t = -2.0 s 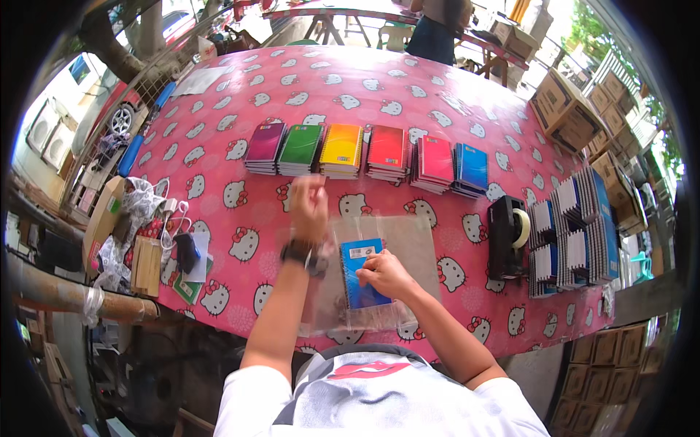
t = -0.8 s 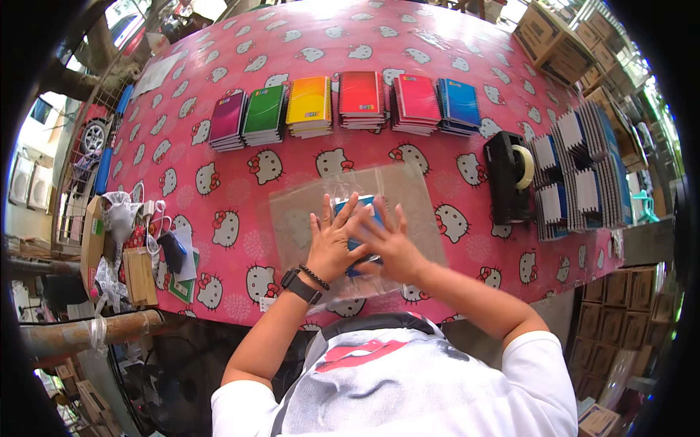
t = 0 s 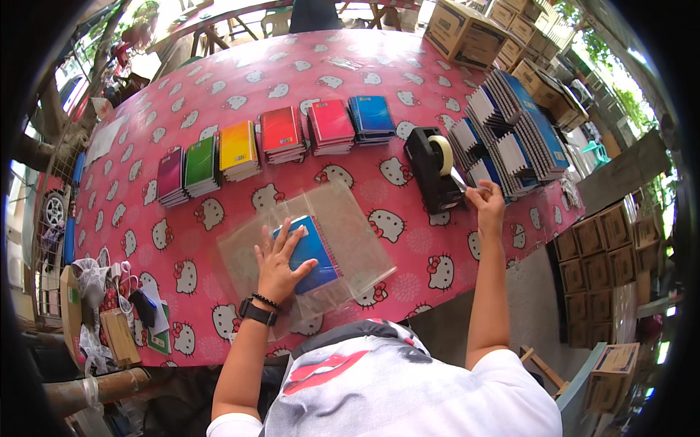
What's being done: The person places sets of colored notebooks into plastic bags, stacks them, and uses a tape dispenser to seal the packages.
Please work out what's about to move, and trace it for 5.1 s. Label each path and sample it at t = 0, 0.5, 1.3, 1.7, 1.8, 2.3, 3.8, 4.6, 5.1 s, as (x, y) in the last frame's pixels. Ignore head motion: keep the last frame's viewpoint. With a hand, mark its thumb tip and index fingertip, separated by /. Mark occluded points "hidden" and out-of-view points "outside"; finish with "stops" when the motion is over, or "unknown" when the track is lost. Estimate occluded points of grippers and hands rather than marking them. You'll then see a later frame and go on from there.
piece of clear tape: (460, 184) (327, 234) hidden hidden hidden hidden hidden hidden hidden
piece of clear tape: hidden hidden hidden hidden hidden hidden hidden (457, 191) (328, 231)
left hand: (316, 266)/(304, 231) (320, 265)/(306, 229) (294, 286)/(279, 259) (327, 276)/(290, 238) (328, 281)/(290, 241) (307, 304)/(299, 271) (310, 303)/(324, 263) (304, 300)/(317, 261) (309, 298)/(322, 259)
right hand: (468, 192)/(478, 185) (329, 237)/(338, 224) (359, 267)/(338, 239) (328, 276)/(320, 226) (329, 280)/(320, 228) (362, 282)/(337, 265) (360, 286)/(317, 283) (464, 197)/(465, 199) (335, 230)/(344, 233)

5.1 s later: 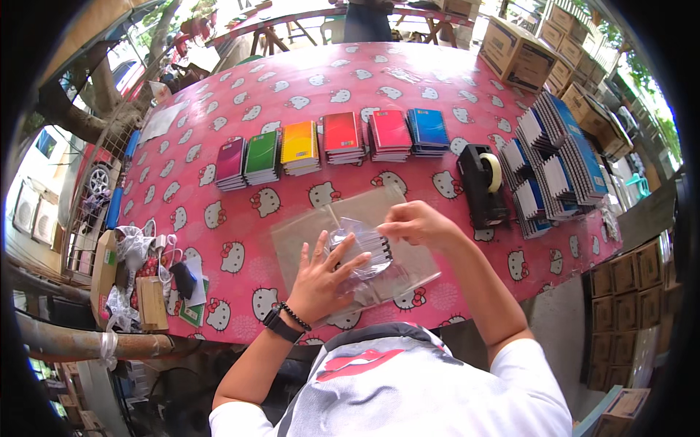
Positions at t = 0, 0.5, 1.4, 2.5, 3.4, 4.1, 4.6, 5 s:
piece of clear tape: hidden hidden hidden hidden hidden (500, 197) (494, 231) (342, 242)
left hand: (350, 292)/(368, 256) (348, 289)/(350, 252) (350, 250)/(344, 238) (360, 273)/(356, 240) (348, 262)/(335, 237) (375, 297)/(366, 260) (373, 301)/(365, 259) (371, 302)/(364, 259)
right hand: (383, 230)/(391, 234) (395, 252)/(403, 232) (360, 226)/(361, 219) (381, 285)/(363, 257) (350, 251)/(356, 241) (503, 200)/(502, 205) (494, 228)/(492, 234) (354, 255)/(364, 246)

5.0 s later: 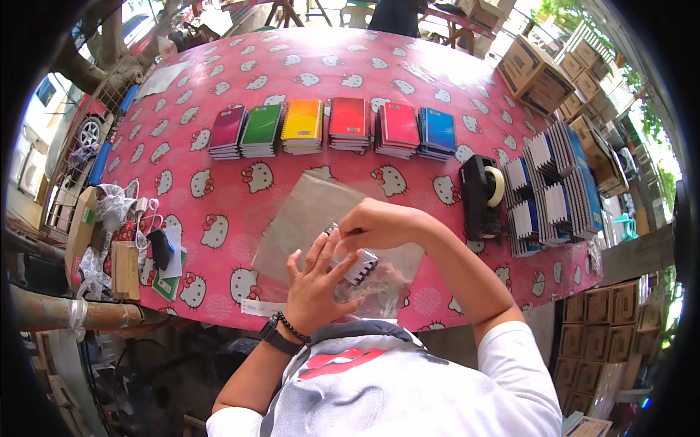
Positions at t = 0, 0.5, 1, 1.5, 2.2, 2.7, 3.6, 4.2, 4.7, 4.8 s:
stack of spiral notebooks in clear plastic wrap: (350, 259) (351, 254) (360, 238) (367, 247) (365, 248) (368, 252) (361, 255) stops
left hand: (357, 299)/(357, 254) (350, 293)/(337, 236) (352, 271)/(327, 208) (356, 239)/(342, 197) (367, 207)/(361, 190) (357, 272)/(354, 269) (324, 296)/(347, 261) (323, 291)/(332, 246) (334, 295)/(357, 257) (336, 293)/(354, 254)
right hand: (347, 249)/(358, 241) (361, 242)/(373, 249) (393, 275)/(389, 255) (377, 240)/(378, 212) (415, 224)/(411, 224) (390, 286)/(378, 259) (392, 300)/(365, 278) (407, 280)/(385, 251) (397, 292)/(362, 273) (396, 291)/(362, 274)

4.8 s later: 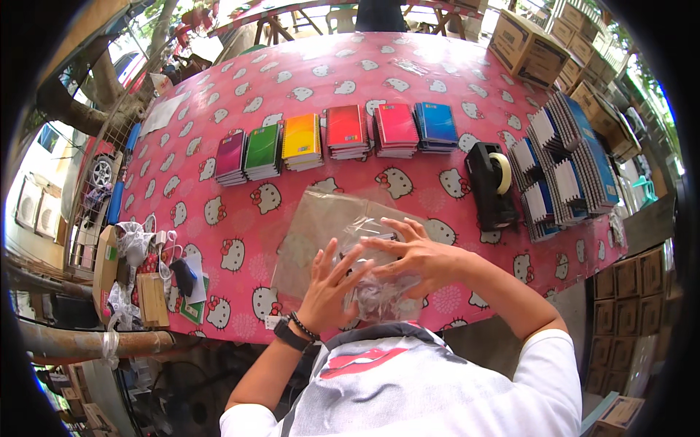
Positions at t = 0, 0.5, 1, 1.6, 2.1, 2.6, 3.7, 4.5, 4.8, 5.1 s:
left hand: (353, 302)/(364, 263) (352, 306)/(366, 266) (364, 264)/(360, 266) (339, 291)/(363, 268) (351, 286)/(380, 263) (351, 290)/(383, 264) (351, 293)/(382, 263) (362, 283)/(362, 256) (383, 275)/(383, 265) (353, 252)/(344, 233)
right hand: (411, 294)/(374, 281) (411, 296)/(371, 281) (411, 297)/(370, 282) (412, 296)/(371, 285) (390, 230)/(375, 221) (445, 274)/(443, 264) (467, 237)/(467, 242) (405, 274)/(404, 258) (405, 249)/(405, 242) (392, 231)/(391, 234)

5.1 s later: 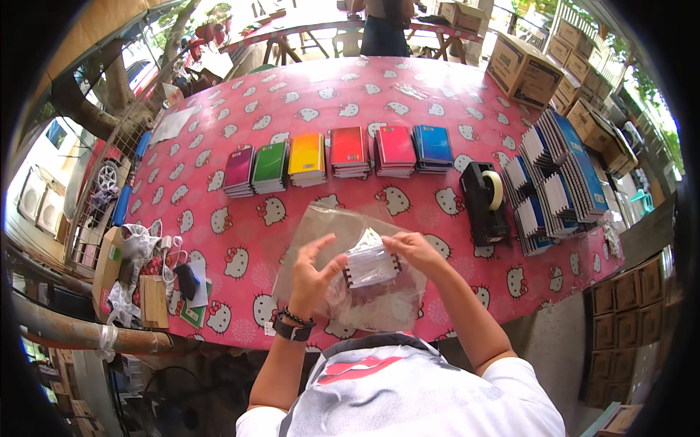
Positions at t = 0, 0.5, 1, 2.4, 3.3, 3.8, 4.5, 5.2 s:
piece of clear tape: hidden hidden hidden hidden hidden (501, 215) (388, 242) (368, 255)
left hand: (350, 261)/(341, 244) (375, 250)/(373, 245) (366, 268)/(362, 248) (359, 273)/(360, 263) (375, 304)/(371, 267) (375, 303)/(377, 265) (375, 304)/(378, 266) (378, 304)/(388, 264)
right hand: (386, 243)/(385, 246) (385, 244)/(381, 235) (368, 251)/(362, 246) (367, 280)/(375, 271) (394, 244)/(394, 239) (507, 219)/(507, 222) (390, 248)/(398, 251) (373, 259)/(385, 253)

